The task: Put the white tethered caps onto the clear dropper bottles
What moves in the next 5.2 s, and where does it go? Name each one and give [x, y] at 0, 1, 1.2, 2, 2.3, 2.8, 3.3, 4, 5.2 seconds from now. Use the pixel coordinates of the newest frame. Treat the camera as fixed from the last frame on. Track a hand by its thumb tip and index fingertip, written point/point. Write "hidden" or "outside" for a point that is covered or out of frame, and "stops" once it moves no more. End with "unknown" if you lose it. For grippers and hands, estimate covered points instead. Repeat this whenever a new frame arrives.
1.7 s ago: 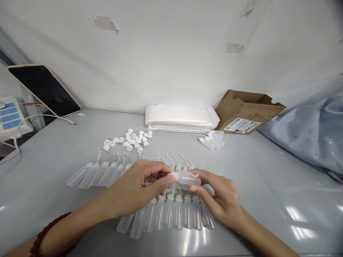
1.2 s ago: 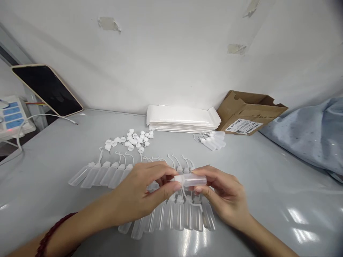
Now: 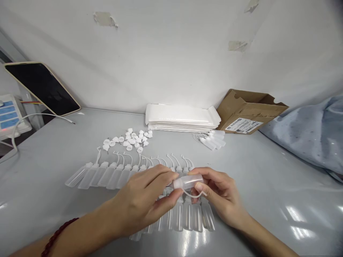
clear dropper bottle with white cap: [189, 181] [201, 149] [210, 147] stops
clear dropper bottle: [208, 216] [208, 216] [208, 216] [208, 216] [209, 215] [208, 212] [203, 203] [189, 212] [187, 212]
white needle-tip cap: hidden hidden hidden [149, 144] [150, 141] [153, 141] [170, 168] [176, 187] [175, 195]
left hand: [175, 188]/[182, 183] [166, 161]/[165, 154] [153, 148]/[153, 146] [149, 144]/[149, 146] [152, 141]/[152, 139] [154, 142]/[157, 140] [171, 170]/[171, 165] [177, 185]/[183, 196] [178, 196]/[185, 204]
right hand: [195, 183]/[188, 181] [205, 154]/[206, 152] [210, 151]/[213, 150] [213, 213]/[215, 203] [222, 243]/[210, 210] [221, 227]/[209, 210] [212, 218]/[195, 181] [201, 238]/[183, 189] [201, 227]/[180, 202]

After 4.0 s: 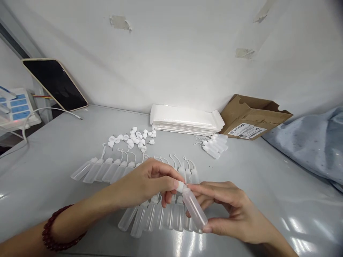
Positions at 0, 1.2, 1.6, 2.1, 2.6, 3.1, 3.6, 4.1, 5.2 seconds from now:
clear dropper bottle: [195, 209] [191, 211] [192, 206] [195, 195] [196, 189] [196, 191] [196, 195] [197, 198] [198, 202]
white needle-tip cap: [180, 186] [178, 194] [179, 189] [179, 185] [182, 184] [183, 186] [183, 189] [185, 193] [186, 196]
left hand: [181, 184]/[187, 196] [181, 195]/[187, 204] [180, 194]/[183, 204] [182, 190]/[187, 197] [186, 183]/[189, 186] [183, 188]/[187, 191] [185, 187]/[182, 197] [180, 194]/[190, 193] [184, 195]/[175, 205]
right hand: [204, 238]/[187, 187] [202, 228]/[183, 202] [207, 226]/[187, 200] [202, 212]/[184, 186] [196, 198]/[186, 185] [193, 196]/[185, 187] [193, 198]/[189, 194] [196, 194]/[200, 194] [197, 196]/[200, 198]

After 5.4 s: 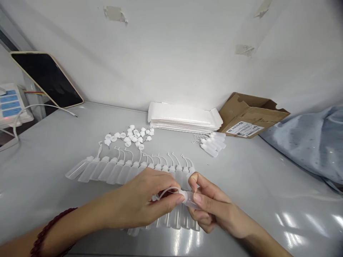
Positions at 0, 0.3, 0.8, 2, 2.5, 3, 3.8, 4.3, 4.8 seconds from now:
clear dropper bottle: [195, 201] [193, 191] [216, 146] [223, 145] stops
white needle-tip cap: [183, 196] [181, 188] [208, 140] hidden hidden hidden hidden hidden hidden
left hand: [182, 195]/[171, 205] [176, 191]/[177, 193] [148, 143]/[153, 142] [146, 142]/[150, 140] [147, 142]/[147, 141] [147, 136]/[144, 133] [136, 151]/[140, 151] [133, 156]/[137, 160] [127, 164]/[133, 166]
right hand: [194, 193]/[197, 195] [191, 186]/[194, 188] [214, 148]/[217, 146] [224, 149]/[224, 142] [206, 168]/[203, 170] [203, 168]/[200, 169] [201, 168]/[199, 170] stops

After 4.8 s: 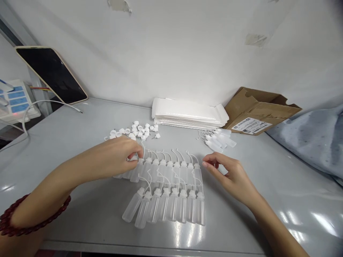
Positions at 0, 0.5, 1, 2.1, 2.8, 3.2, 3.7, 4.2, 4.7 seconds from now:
clear dropper bottle: [200, 211] [200, 211] [200, 211] [200, 211] [200, 211] [200, 211] [210, 219] [184, 181] [183, 181]
white needle-tip cap: hidden hidden hidden hidden [187, 179] [177, 168] [184, 176] [173, 154] [175, 165]
left hand: [132, 159]/[138, 162] [133, 184]/[141, 164] unknown
right hand: [205, 164]/[204, 166] [205, 163]/[203, 167] [205, 163]/[203, 167] [188, 181]/[180, 187] [190, 184]/[186, 180] [196, 232]/[199, 192] [202, 232]/[200, 190] [179, 202]/[182, 159] [184, 191]/[187, 169]

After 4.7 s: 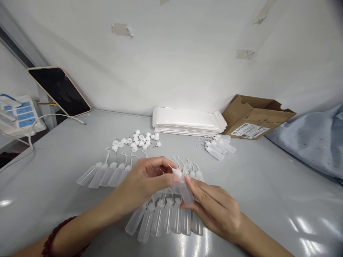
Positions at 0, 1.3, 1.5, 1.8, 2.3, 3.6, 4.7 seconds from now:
clear dropper bottle: [185, 191] [195, 188] [197, 189] [194, 188] [196, 190] [203, 196] [205, 197]
white needle-tip cap: [177, 174] [181, 180] [179, 180] [180, 181] [178, 182] [186, 192] [188, 193]
left hand: [180, 175]/[179, 175] [181, 184]/[186, 182] [180, 184]/[183, 183] [181, 185]/[183, 183] [183, 187]/[184, 188] [186, 196]/[186, 199] [186, 196]/[194, 196]
right hand: [187, 200]/[188, 179] [189, 194]/[186, 182] [191, 193]/[185, 180] [194, 194]/[186, 179] [195, 195]/[182, 184] [190, 202]/[193, 197] [192, 199]/[197, 197]

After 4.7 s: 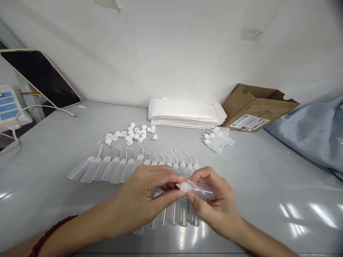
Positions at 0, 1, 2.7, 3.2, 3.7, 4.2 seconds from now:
clear dropper bottle: [202, 191] [201, 195] [214, 172] [207, 186] [199, 192] [196, 193]
white needle-tip cap: [184, 187] [183, 190] [200, 165] [192, 175] [182, 183] [180, 184]
left hand: [182, 190]/[190, 190] [187, 188]/[177, 206] outside [190, 167]/[188, 173] [186, 188]/[187, 189] [183, 183]/[180, 191]
right hand: [188, 193]/[193, 191] [187, 196]/[192, 195] [202, 168]/[207, 167] [195, 182]/[198, 178] [188, 195]/[189, 190] [185, 194]/[185, 190]

